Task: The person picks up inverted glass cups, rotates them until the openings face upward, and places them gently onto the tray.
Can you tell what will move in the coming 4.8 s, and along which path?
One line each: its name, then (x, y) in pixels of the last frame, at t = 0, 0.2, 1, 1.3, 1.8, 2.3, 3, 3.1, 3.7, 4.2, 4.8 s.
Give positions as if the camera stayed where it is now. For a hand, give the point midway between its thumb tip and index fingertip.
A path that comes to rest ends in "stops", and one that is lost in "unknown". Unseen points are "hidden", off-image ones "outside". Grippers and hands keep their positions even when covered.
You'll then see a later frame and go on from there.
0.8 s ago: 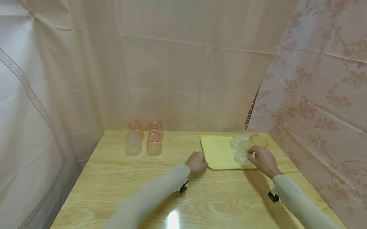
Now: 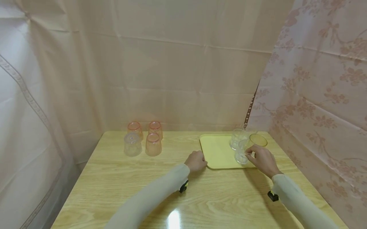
left hand: (204, 164) (203, 163) (203, 163) (203, 163) (204, 164) (203, 163) (202, 164) (202, 164) (201, 161) (184, 149) (151, 138)
right hand: (246, 154) (246, 154) (246, 153) (244, 151) (231, 156) (216, 164) (211, 167) stops

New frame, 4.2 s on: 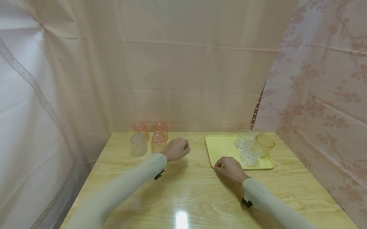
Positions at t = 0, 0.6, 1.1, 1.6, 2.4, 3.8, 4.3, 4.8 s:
clear glass cup: (138, 145) (138, 145) (138, 145) (140, 144) (141, 144) (138, 154) (143, 159) (148, 161)
left hand: (189, 150) (156, 139) (143, 137) (142, 137) (143, 139) (140, 148) (144, 151) (149, 153)

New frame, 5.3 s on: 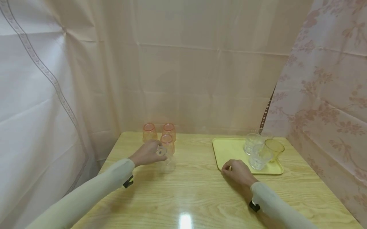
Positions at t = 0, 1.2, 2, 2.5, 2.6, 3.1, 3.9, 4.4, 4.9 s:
clear glass cup: (165, 160) (181, 158) (194, 157) (194, 157) (195, 157) (196, 156) (204, 147) (213, 143) (220, 141)
left hand: (165, 154) (178, 153) (186, 152) (188, 152) (188, 153) (189, 153) (190, 156) (192, 161) (199, 164)
right hand: (223, 171) (215, 166) (206, 163) (205, 160) (205, 159) (205, 157) (212, 148) (219, 144) (225, 142)

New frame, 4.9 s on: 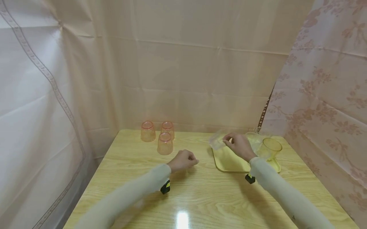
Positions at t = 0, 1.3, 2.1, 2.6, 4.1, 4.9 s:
clear glass cup: (218, 140) (231, 137) (234, 137) stops
left hand: (198, 163) (212, 168) (216, 169) stops
right hand: (224, 141) (234, 137) stops

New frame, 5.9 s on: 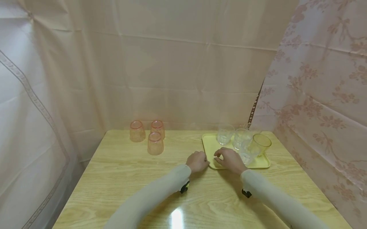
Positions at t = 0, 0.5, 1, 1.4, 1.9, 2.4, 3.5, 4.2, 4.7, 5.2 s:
left hand: (208, 166) (208, 165) (205, 164) (193, 154) (172, 143) (160, 137) (158, 139) (157, 142) (157, 140) (157, 144)
right hand: (215, 157) (211, 165) stops

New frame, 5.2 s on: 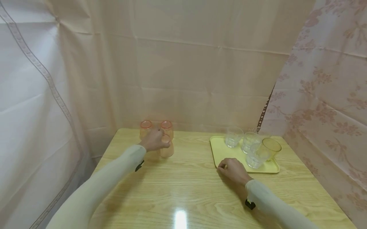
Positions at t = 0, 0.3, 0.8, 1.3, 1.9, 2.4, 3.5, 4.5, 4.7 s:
pink glass cup: (166, 146) (168, 149) (173, 151) (183, 156) (193, 160) (199, 160) (208, 157) (213, 155) (216, 154)
left hand: (166, 143) (168, 144) (174, 145) (182, 150) (192, 151) (196, 152) (200, 151) (203, 157) (204, 159)
right hand: (218, 169) (218, 169) (218, 169) (218, 169) (218, 169) (218, 169) (217, 158) (221, 154) (224, 153)

